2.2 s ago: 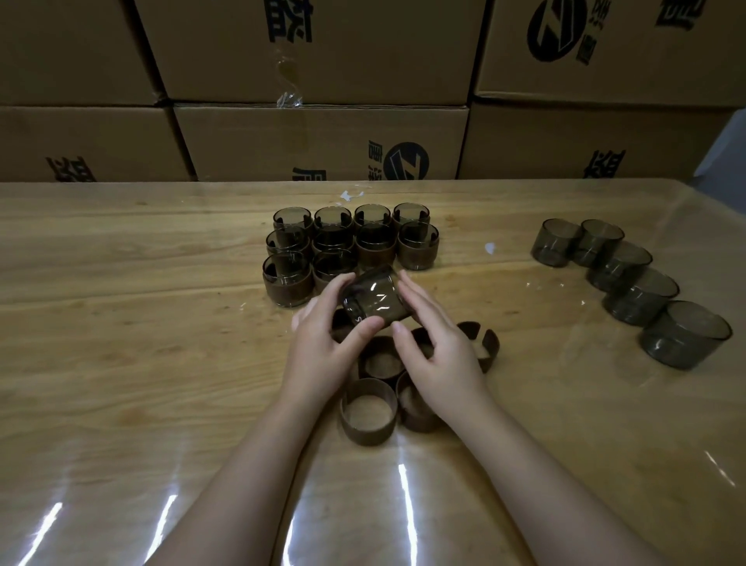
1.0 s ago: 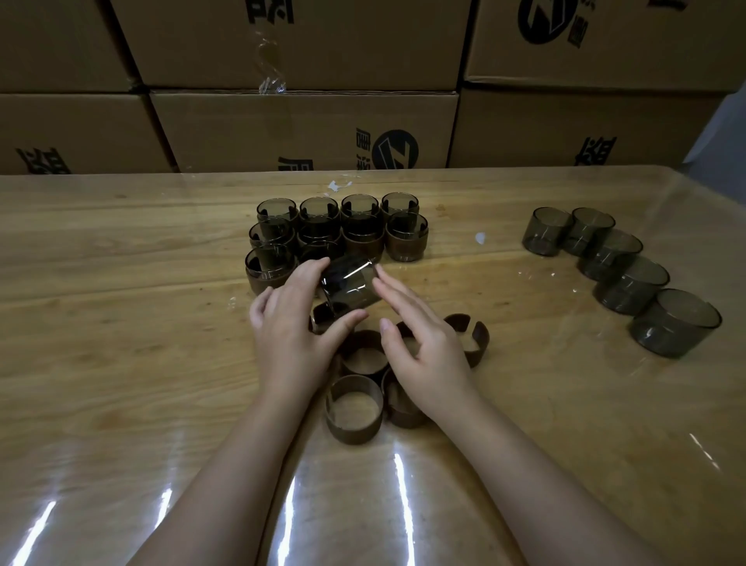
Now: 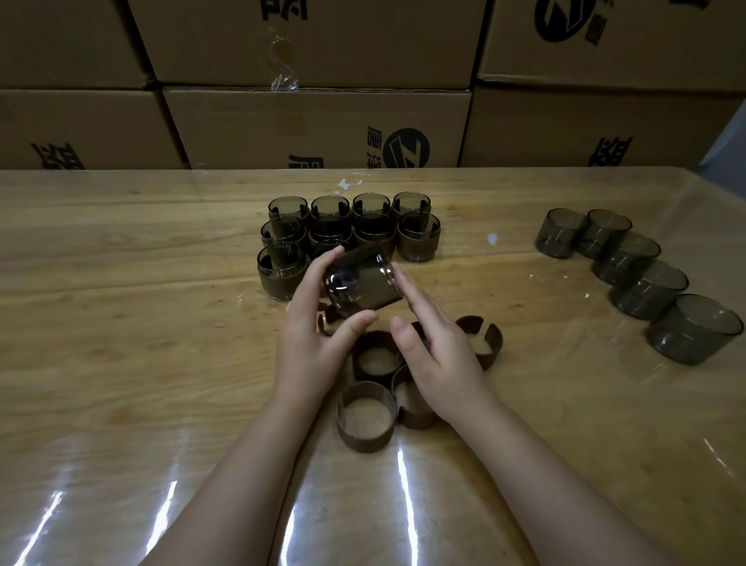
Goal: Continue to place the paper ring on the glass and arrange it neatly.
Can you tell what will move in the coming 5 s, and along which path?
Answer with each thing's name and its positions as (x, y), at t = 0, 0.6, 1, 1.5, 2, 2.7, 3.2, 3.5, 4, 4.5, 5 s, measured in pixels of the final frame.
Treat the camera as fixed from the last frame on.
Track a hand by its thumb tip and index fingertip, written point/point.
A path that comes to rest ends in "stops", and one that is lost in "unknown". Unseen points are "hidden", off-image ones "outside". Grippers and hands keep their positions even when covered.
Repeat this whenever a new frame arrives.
smoky glass cup: (362, 281) (360, 284) (386, 294) (408, 292) (417, 284) (424, 286) (399, 296) (380, 307) (387, 312) (374, 317) (385, 324)
left hand: (372, 302)/(337, 245) (376, 306)/(338, 256) (394, 319)/(366, 261) (406, 322)/(384, 257) (378, 298)/(388, 265) (382, 298)/(390, 262) (357, 285)/(379, 263) (369, 296)/(375, 265) (366, 288)/(381, 277) (361, 281)/(387, 276) (384, 287)/(403, 282)
right hand: (393, 315)/(395, 265) (384, 324)/(391, 268) (395, 313)/(405, 256) (403, 309)/(423, 264) (409, 300)/(441, 259) (402, 298)/(447, 260) (398, 307)/(416, 274) (382, 316)/(387, 277) (364, 337)/(389, 267) (375, 341)/(351, 302) (364, 341)/(390, 287)

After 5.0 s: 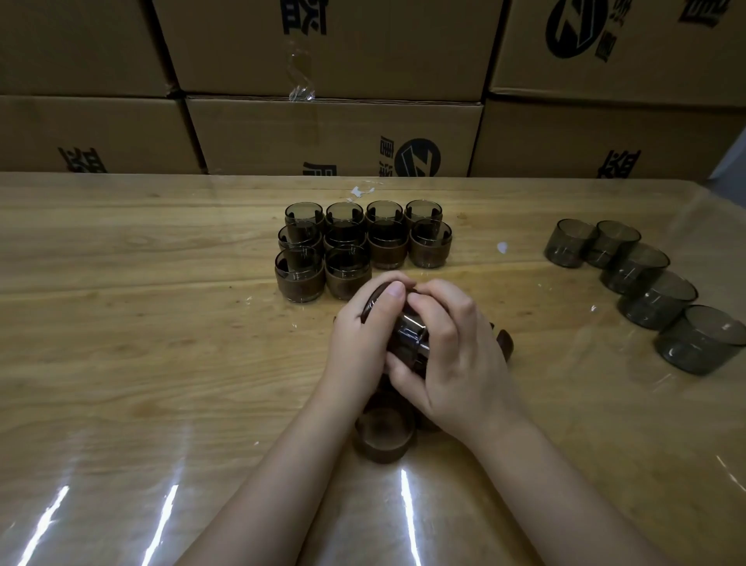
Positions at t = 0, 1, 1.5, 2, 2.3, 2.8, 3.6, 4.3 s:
smoky glass cup: (402, 326) (406, 327) (403, 314) (311, 287) (320, 289) (318, 283) (374, 293) (402, 305)
brown paper ring: (361, 324) (361, 324) (361, 324) (361, 324) (363, 326) (378, 300) (445, 311) (442, 312)
left hand: (403, 290)/(419, 287) (417, 318)/(414, 285) (386, 288)/(411, 277) (274, 274)/(318, 275) (296, 277)/(330, 276) (298, 268)/(327, 261) (372, 293)/(369, 274) (420, 331)/(406, 280)
right hand: (381, 342)/(408, 291) (433, 305)/(408, 299) (385, 340)/(395, 276) (371, 353)/(362, 320) (367, 361)/(353, 337) (383, 346)/(379, 327) (445, 290)/(429, 273) (450, 302)/(432, 269)

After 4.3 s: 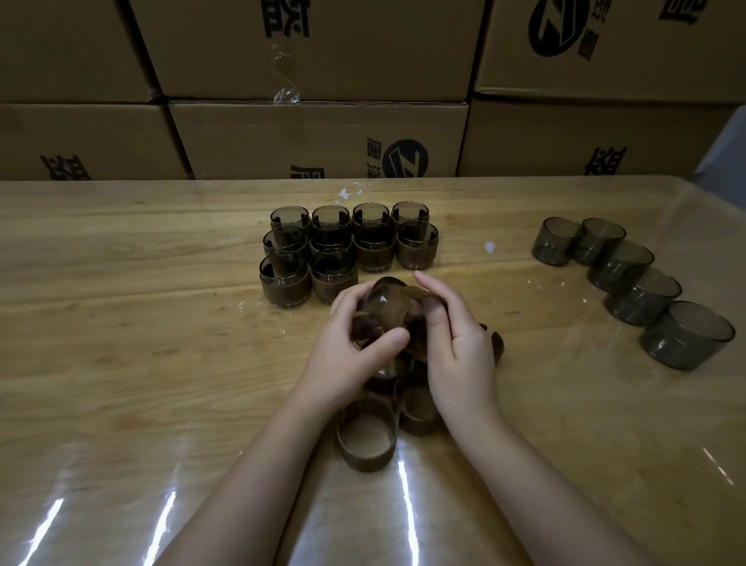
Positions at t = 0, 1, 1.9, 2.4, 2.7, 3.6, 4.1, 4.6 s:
smoky glass cup: (385, 309) (385, 314) (394, 315) (400, 319) (390, 301) (397, 305) stops
brown paper ring: (420, 317) (417, 319) (423, 317) (422, 318) (401, 301) (397, 313) stops
left hand: (402, 335)/(389, 284) (398, 321)/(390, 273) (410, 326)/(393, 276) (416, 328)/(402, 282) (387, 300)/(363, 255) (366, 277)/(390, 269) (356, 280)/(391, 272) (363, 285)/(392, 272)
right hand: (434, 305)/(415, 272) (434, 288)/(394, 300) (444, 286)/(399, 302) (436, 287)/(401, 294) (432, 280)/(396, 286) (430, 287)/(403, 280) (422, 293)/(407, 281) (424, 294)/(421, 267)

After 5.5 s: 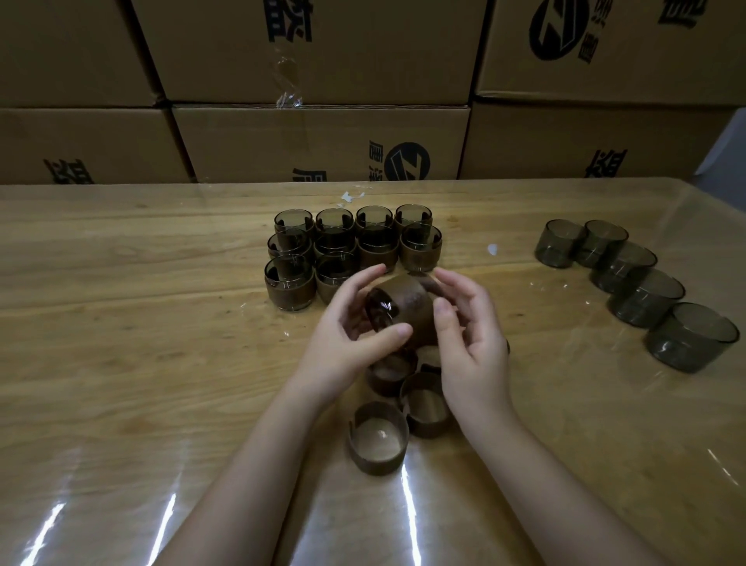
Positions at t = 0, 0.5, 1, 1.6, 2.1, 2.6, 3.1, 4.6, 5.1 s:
smoky glass cup: (402, 309) (396, 301) (399, 303) (400, 303) (400, 294) (409, 290) (408, 291) (392, 297) (403, 299)
brown paper ring: (408, 308) (396, 303) (399, 305) (399, 303) (400, 294) (409, 287) (408, 290) (392, 294) (401, 306)
left hand: (407, 336)/(387, 268) (398, 328)/(388, 267) (391, 314)/(385, 271) (393, 311)/(389, 274) (396, 305)/(379, 257) (400, 313)/(379, 268) (399, 311)/(381, 270) (378, 306)/(371, 285) (395, 326)/(380, 284)
right hand: (434, 302)/(434, 272) (408, 319)/(425, 264) (414, 309)/(424, 267) (423, 305)/(425, 264) (412, 308)/(430, 260) (414, 310)/(435, 264) (415, 311)/(436, 265) (407, 319)/(419, 276) (398, 325)/(412, 282)

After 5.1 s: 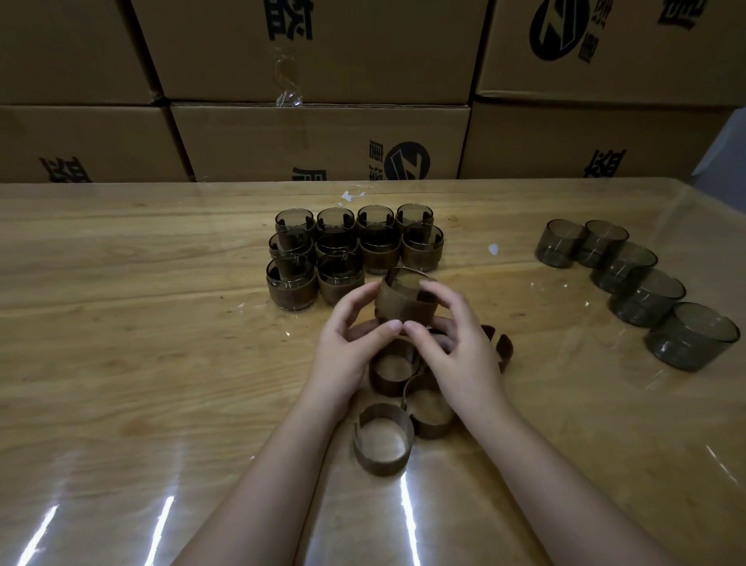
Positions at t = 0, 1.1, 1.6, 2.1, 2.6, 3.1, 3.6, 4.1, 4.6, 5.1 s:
smoky glass cup: (407, 299) (378, 275) (380, 273) (389, 268) stops
brown paper ring: (406, 306) (384, 285) (383, 286) (388, 284) (388, 284) (388, 284) (388, 284) (388, 284) hidden hidden
smoky glass cup: (691, 336) (691, 336) (691, 336) (691, 336) (691, 336) (691, 330) (691, 323) (437, 301) (396, 298) (397, 298)
left hand: (398, 326)/(383, 284) (408, 343)/(418, 330) (408, 342)/(417, 331) (411, 348)/(421, 328) (406, 341)/(418, 349) (396, 328)/(408, 344) (394, 327)/(406, 345) (400, 324)/(399, 293) (397, 315)/(392, 301) (392, 308)/(397, 298)
right hand: (401, 325)/(417, 282) (390, 283)/(392, 274) (387, 282)/(391, 274) (467, 290)/(458, 283) (451, 342)/(438, 346) (626, 313)/(651, 291) (647, 339)/(650, 301) (454, 316)/(470, 270) (428, 324)/(432, 277) (428, 328)/(427, 281)

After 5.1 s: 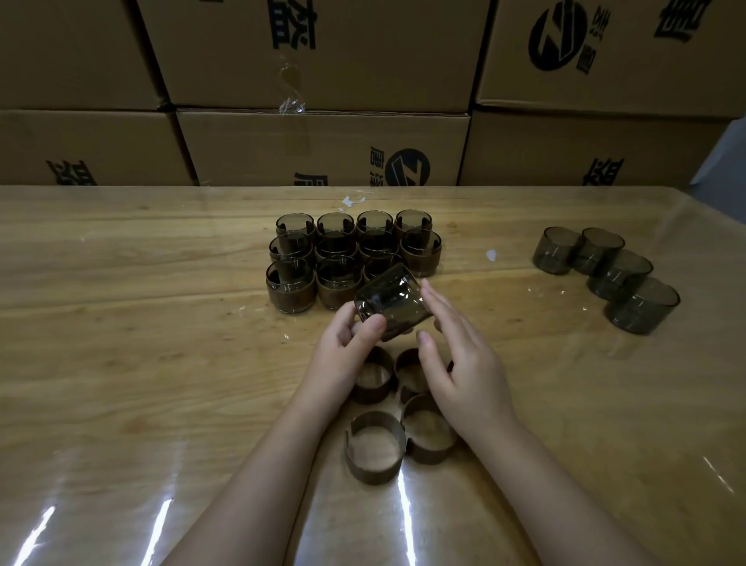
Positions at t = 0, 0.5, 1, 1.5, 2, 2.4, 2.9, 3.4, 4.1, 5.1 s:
smoky glass cup: (393, 302) (384, 297) (393, 300) (411, 310) (404, 308) (394, 300) (382, 289) (400, 304) (395, 303) (399, 324)
left hand: (388, 312)/(394, 302) (390, 318)/(374, 299) (404, 335)/(370, 293) (418, 347)/(397, 287) (398, 349)/(381, 289) (386, 337)/(373, 288) (390, 328)/(369, 285) (409, 342)/(384, 283) (402, 319)/(382, 265) (426, 347)/(408, 282)
right hand: (423, 332)/(423, 286) (414, 339)/(416, 288) (414, 336)/(418, 281) (415, 332)/(434, 268) (409, 332)/(426, 270) (416, 331)/(423, 278) (418, 333)/(417, 288) (427, 329)/(423, 288) (416, 334)/(420, 283) (412, 365)/(395, 286)

